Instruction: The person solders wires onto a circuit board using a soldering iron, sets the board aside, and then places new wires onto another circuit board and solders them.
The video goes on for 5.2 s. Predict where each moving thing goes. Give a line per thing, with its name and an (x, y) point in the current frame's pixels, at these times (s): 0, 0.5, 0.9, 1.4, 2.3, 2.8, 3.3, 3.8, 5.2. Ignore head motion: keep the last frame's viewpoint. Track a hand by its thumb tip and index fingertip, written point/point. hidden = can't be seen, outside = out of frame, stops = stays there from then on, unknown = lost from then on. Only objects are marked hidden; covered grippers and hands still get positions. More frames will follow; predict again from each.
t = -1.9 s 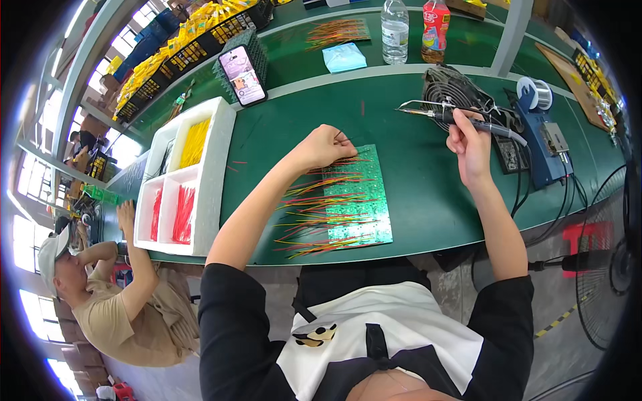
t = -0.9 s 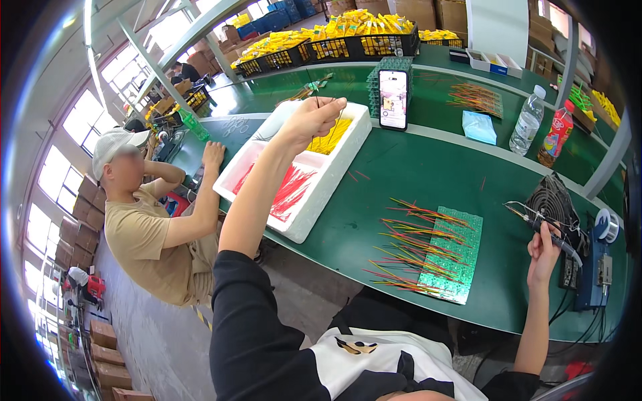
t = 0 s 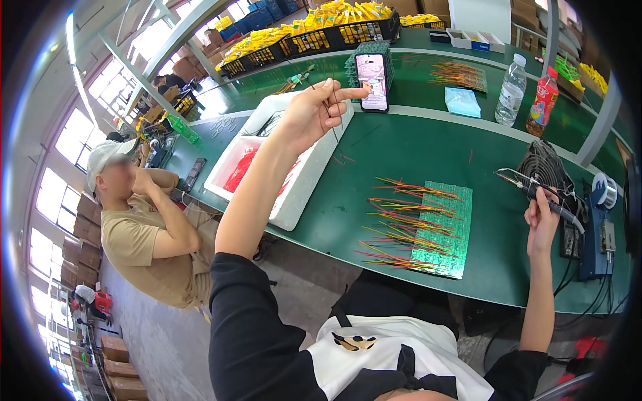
soldering iron: (539, 197) (538, 194) (532, 197) (521, 209) (516, 218) (514, 219) (513, 219) (514, 219) (519, 236)
bunch of black wires: (323, 100) (363, 105) (421, 153) (437, 187) (439, 196) (439, 198) (439, 198) (439, 197) (446, 213)
left hand: (331, 78)/(339, 89) (376, 105)/(374, 108) (436, 154)/(435, 163) (446, 190)/(443, 187) (446, 197)/(448, 193) (446, 197)/(447, 194) (446, 197)/(447, 193) (446, 195)/(449, 192) (443, 214)/(443, 211)
right hand: (542, 189)/(539, 191) (538, 187)/(537, 192) (535, 189)/(532, 197) (525, 199)/(523, 209) (519, 212)/(521, 218) (515, 214)/(517, 218) (516, 212)/(518, 218) (517, 212)/(519, 218) (525, 233)/(527, 237)

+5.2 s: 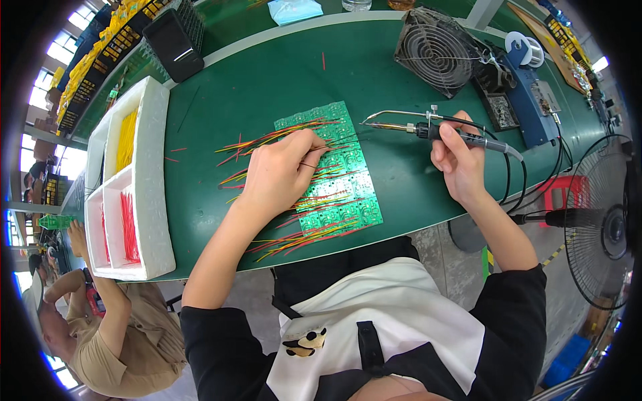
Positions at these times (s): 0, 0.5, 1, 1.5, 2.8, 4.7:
soldering iron: (437, 133) (431, 144) (428, 142) (427, 143) (452, 163) (438, 174)
bunch of black wires: (321, 148) (317, 159) (317, 157) (316, 157) (318, 182) (320, 184)
left hand: (318, 151)/(316, 148) (314, 163)/(311, 159) (312, 161)/(310, 156) (311, 159)/(310, 155) (304, 181)/(328, 160) (318, 179)/(321, 176)
right hand: (445, 127)/(449, 131) (438, 137)/(441, 141) (433, 136)/(437, 140) (431, 136)/(435, 141) (462, 155)/(463, 162) (441, 170)/(445, 171)

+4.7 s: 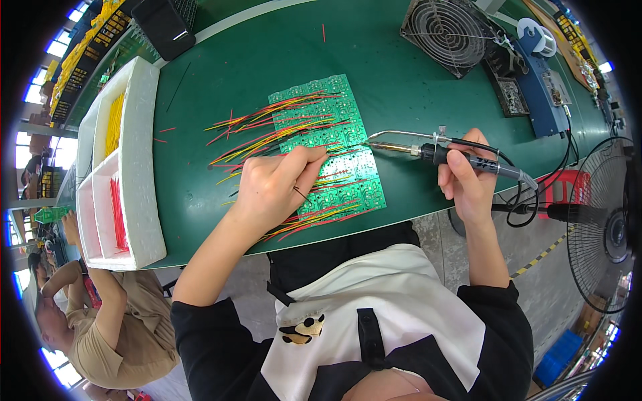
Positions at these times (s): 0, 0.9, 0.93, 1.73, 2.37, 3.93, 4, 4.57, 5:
soldering iron: (446, 156) (449, 155) (449, 155) (472, 171) (465, 172) (453, 191) (452, 192) (451, 191) (458, 187)
bunch of black wires: (317, 163) (317, 164) (316, 164) (333, 217) (335, 177) (348, 180) (348, 180) (349, 179) (349, 164)
left hand: (316, 158)/(319, 154) (320, 160)/(316, 160) (320, 160)/(316, 158) (327, 213)/(323, 210) (330, 185)/(327, 181) (332, 184)/(335, 182) stops
right hand: (450, 152)/(454, 153) (453, 150)/(458, 153) (454, 150)/(458, 153) (483, 169)/(484, 172) (474, 169)/(475, 169) (456, 185)/(461, 185) (455, 187)/(460, 185) (453, 184)/(458, 185) (469, 179)/(468, 185)

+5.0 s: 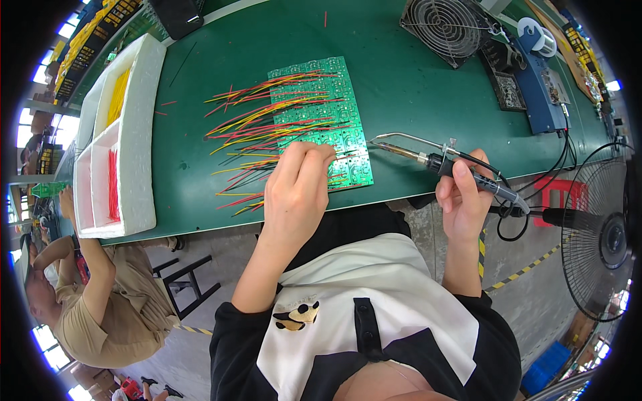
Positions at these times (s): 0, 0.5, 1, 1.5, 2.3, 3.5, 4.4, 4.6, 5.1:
soldering iron: (449, 169) (460, 153) (468, 151) (483, 147) (491, 151) (454, 164) (440, 171) (441, 172) (460, 149)
green circuit board with wires: (320, 125) (323, 103) (318, 106) (318, 106) (319, 95) stops
bunch of black wires: (340, 140) (341, 124) (266, 147) (319, 166) (333, 152) (341, 152) stops
right hand: (460, 162)/(459, 168) (467, 147)/(469, 154) (480, 148)/(477, 153) (495, 147)/(491, 150) (500, 150)/(495, 155) (461, 157)/(464, 164) (442, 164)/(448, 168) (444, 164)/(449, 169) (473, 141)/(472, 152)

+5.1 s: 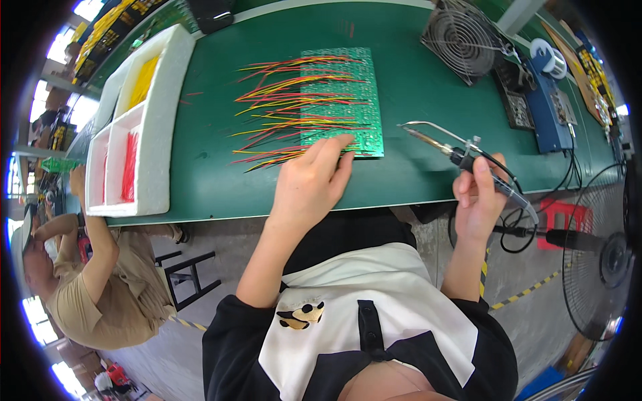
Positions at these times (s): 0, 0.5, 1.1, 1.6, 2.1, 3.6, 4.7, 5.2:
soldering iron: (469, 164) (482, 136) (474, 127) (481, 130) (477, 132) (482, 133) stops
bunch of yellow wires: hidden hidden hidden hidden hidden (153, 69) (157, 60) (282, 2)
left hand: (347, 155)/(349, 144) (362, 164)/(360, 154) outside unknown
right hand: (482, 157)/(480, 167) (492, 132)/(485, 134) (494, 129)/(489, 129) (491, 125)/(484, 129) (487, 126)/(482, 129) (495, 130)/(489, 139) (497, 136)/(492, 141) (487, 129)/(484, 132)

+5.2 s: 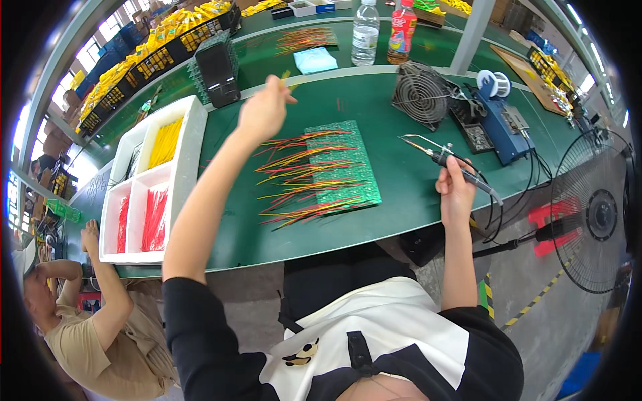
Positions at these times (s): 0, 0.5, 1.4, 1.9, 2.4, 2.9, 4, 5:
soldering iron: (450, 163) (446, 161) (427, 166) (424, 167) (423, 168) (423, 168) (447, 182) (431, 187)
bunch of yellow wires: (286, 82) (331, 133) (342, 159) (345, 159) (347, 160) (348, 161) (317, 136) (352, 180)
left hand: (281, 89)/(276, 91) (330, 141)/(325, 138) (331, 162)/(340, 155) (333, 163)/(341, 156) (334, 163)/(343, 156) (334, 165)/(345, 157) (313, 148)/(313, 144) (349, 181)/(351, 174)
right hand: (452, 158)/(450, 161) (447, 155)/(442, 158) (431, 160)/(432, 167) (428, 162)/(430, 166) (427, 160)/(428, 167) (427, 162)/(429, 168) (451, 176)/(451, 182) (433, 181)/(435, 186)

